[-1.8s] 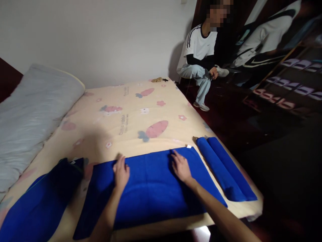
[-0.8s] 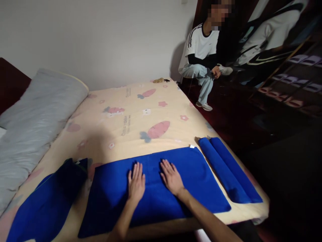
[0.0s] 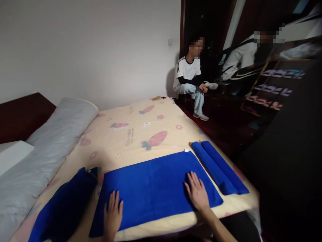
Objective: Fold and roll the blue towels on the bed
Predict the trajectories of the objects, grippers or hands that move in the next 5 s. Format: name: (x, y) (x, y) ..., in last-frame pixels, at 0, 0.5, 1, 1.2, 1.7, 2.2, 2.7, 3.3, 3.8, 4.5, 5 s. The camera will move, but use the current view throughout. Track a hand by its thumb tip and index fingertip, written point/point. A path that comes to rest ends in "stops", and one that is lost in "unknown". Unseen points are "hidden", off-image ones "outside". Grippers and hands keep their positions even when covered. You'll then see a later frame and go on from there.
left hand: (122, 201)/(119, 189) (153, 199)/(152, 187) (110, 214)/(103, 203) (127, 197)/(123, 186) (157, 191)/(157, 181) (157, 190)/(157, 180) (159, 191)/(157, 180) (158, 191)/(157, 180) (157, 175)/(158, 166) (115, 176)/(113, 171) (146, 175)/(145, 166)
right hand: (184, 184)/(185, 174) (168, 197)/(167, 184) (202, 199)/(206, 186) (178, 195)/(176, 181) (160, 192)/(157, 183) (186, 190)/(188, 178) (162, 189)/(160, 179) (186, 174)/(187, 165) (167, 170)/(165, 162) (184, 159)/(185, 151) (158, 171)/(156, 164)

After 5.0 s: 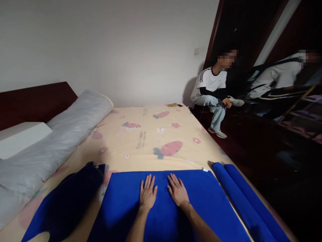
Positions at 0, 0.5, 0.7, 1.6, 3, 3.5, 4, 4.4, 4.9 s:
left hand: (155, 187)/(155, 177) (135, 198)/(134, 186) (163, 207)/(165, 194) unknown
right hand: (168, 186)/(167, 177) (190, 192)/(190, 182) (168, 205)/(164, 192) (218, 225)/(218, 207) (169, 227)/(164, 206) (166, 224)/(164, 206) (198, 228)/(194, 207) (230, 235)/(230, 216) (175, 218)/(169, 198)

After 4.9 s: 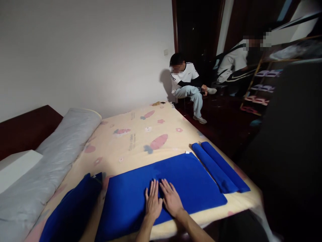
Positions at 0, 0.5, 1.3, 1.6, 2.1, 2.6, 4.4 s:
left hand: (154, 200)/(157, 182) (119, 213)/(119, 198) (125, 196)/(126, 184) (123, 196)/(122, 183) (137, 179)/(137, 171) unknown
right hand: (168, 197)/(161, 183) (195, 188)/(191, 176) (187, 174)/(184, 164) (185, 173)/(182, 163) (177, 166)/(175, 158) (187, 161)/(188, 152) (153, 215)/(150, 208)

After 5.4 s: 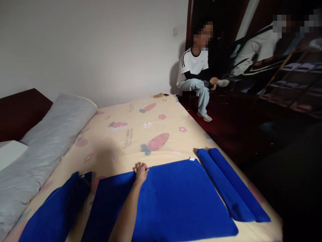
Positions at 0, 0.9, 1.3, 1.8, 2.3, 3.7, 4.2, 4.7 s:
blue towel with white tag: (155, 202) outside hidden hidden outside (162, 200) stops
left hand: (148, 169)/(148, 169) (87, 185)/(89, 179) unknown

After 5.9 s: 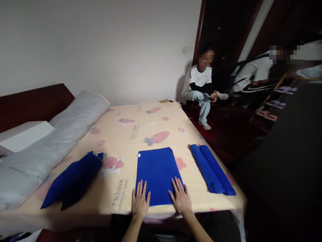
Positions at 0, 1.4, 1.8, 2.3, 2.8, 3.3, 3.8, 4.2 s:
left hand: (148, 192)/(146, 181) (157, 193)/(158, 180) (157, 194)/(158, 181) (156, 194)/(158, 181) (155, 195)/(157, 181) (140, 200)/(142, 185) (153, 190)/(156, 174) (155, 192)/(159, 177)
right hand: (169, 191)/(172, 179) (163, 194)/(158, 182) (163, 194)/(158, 182) (163, 195)/(158, 182) (165, 195)/(159, 182) (179, 197)/(174, 183) (168, 189)/(161, 177) (166, 191)/(158, 179)

